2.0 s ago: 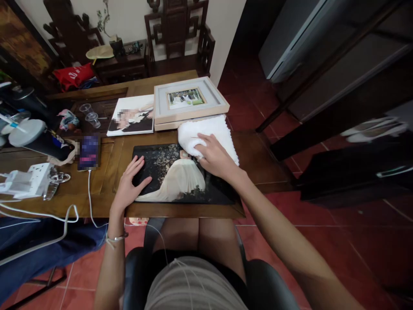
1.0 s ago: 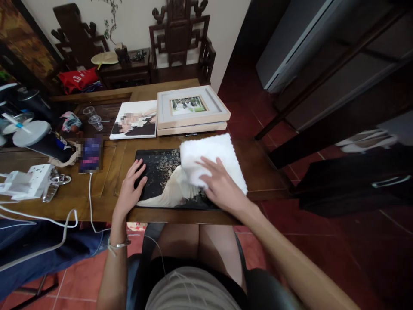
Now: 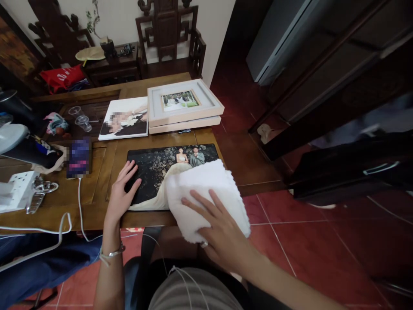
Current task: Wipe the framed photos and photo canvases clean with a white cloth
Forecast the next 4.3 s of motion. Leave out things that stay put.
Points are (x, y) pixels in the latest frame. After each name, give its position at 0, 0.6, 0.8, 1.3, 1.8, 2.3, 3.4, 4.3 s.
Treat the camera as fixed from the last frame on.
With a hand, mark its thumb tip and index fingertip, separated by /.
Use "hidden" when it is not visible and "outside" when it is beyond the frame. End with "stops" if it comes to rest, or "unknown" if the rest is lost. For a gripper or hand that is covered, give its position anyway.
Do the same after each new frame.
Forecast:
white cloth: (205, 198) (206, 179) (202, 193) (200, 165) (206, 147) (216, 191) (185, 145) (178, 158)
right hand: (206, 233)/(195, 236) (199, 202)/(188, 201) (200, 227)/(190, 228) (194, 193)/(183, 190) (203, 169)/(191, 167) (225, 225)/(218, 231) (177, 163)/(170, 158) (170, 183)/(158, 178)

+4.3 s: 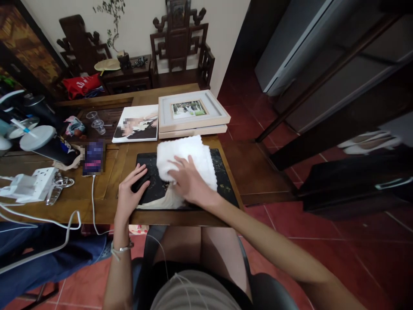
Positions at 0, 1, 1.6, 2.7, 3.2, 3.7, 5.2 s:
white cloth: (186, 162) (195, 198) (158, 151) (213, 154) (221, 198) (206, 146) (182, 176)
right hand: (177, 184)/(167, 179) (199, 234)/(187, 236) (148, 162)/(145, 163) (209, 175)/(201, 174) (228, 234)/(218, 238) (200, 162)/(195, 164) (178, 201)/(167, 197)

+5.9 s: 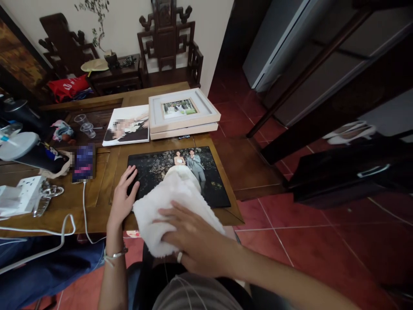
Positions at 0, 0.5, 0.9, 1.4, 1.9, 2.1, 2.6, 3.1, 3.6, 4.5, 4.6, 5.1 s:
white cloth: (176, 214) (165, 169) (183, 202) (147, 155) (202, 145) (206, 157) (205, 164) (217, 186) (204, 146) (191, 151) (192, 151) (187, 195)
left hand: (140, 181)/(140, 169) (125, 180)/(129, 166) (133, 182)/(136, 169) (141, 184)/(141, 175) (142, 184)/(142, 173) (141, 184)/(141, 173) (144, 185)/(142, 171) (142, 184)/(140, 167) stops
right hand: (173, 245)/(158, 239) (153, 193)/(146, 189) (191, 235)/(177, 234) (136, 169)/(130, 167) (196, 158)/(189, 158) (203, 182)/(195, 183) (205, 181)/(199, 182) (221, 223)/(210, 227) (200, 165)/(193, 166) (187, 169)/(176, 167) (183, 168)/(173, 165) (185, 226)/(170, 220)

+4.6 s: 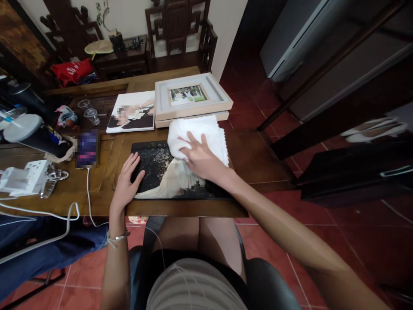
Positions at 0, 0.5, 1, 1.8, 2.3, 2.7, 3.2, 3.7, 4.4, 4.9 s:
white cloth: (197, 140) (190, 185) (181, 155) (174, 149) (194, 166) (160, 175) (207, 158) (165, 141) (216, 199) (216, 137)
right hand: (188, 158)/(177, 154) (186, 215)/(171, 209) (170, 178)/(161, 177) (165, 170)/(155, 168) (191, 186)/(180, 190) (150, 210)/(151, 211) (205, 181)/(191, 183) (163, 161)/(152, 161) (219, 236)/(207, 242) (212, 160)/(199, 157)

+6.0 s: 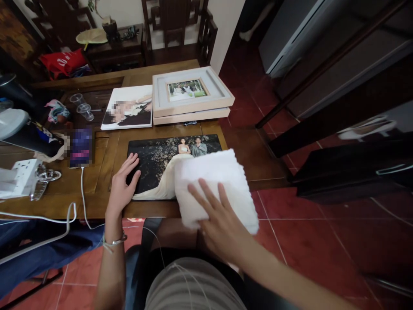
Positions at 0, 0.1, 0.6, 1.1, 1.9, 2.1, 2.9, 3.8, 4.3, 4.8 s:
white cloth: (215, 189) (213, 207) (191, 145) (187, 181) (184, 193) (178, 147) (216, 165) (218, 168) (147, 140) (210, 153)
right hand: (203, 223)/(197, 229) (207, 246)/(199, 249) (180, 167)/(170, 162) (180, 213)/(169, 210) (178, 229)/(169, 229) (170, 168)/(161, 168) (210, 190)/(199, 192) (214, 192)/(201, 194) (139, 159)/(133, 162) (201, 181)/(193, 181)

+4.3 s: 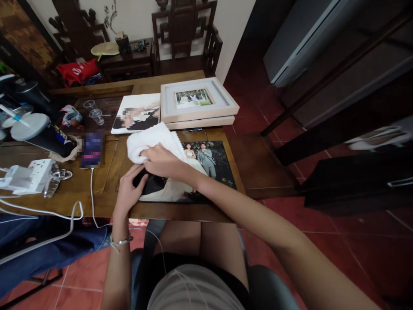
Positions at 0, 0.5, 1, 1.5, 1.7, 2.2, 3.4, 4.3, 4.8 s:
white cloth: (156, 144) (216, 158) (215, 179) (215, 149) (226, 188) (211, 139) (219, 174) (199, 167) (190, 160)
right hand: (148, 162)/(141, 164) (206, 185)/(198, 185) (221, 201)/(212, 210) (207, 175)/(198, 173) (223, 219)/(212, 217) (209, 142)/(203, 148) (210, 204)/(205, 206) (182, 190)/(176, 187) (178, 184)/(170, 181)

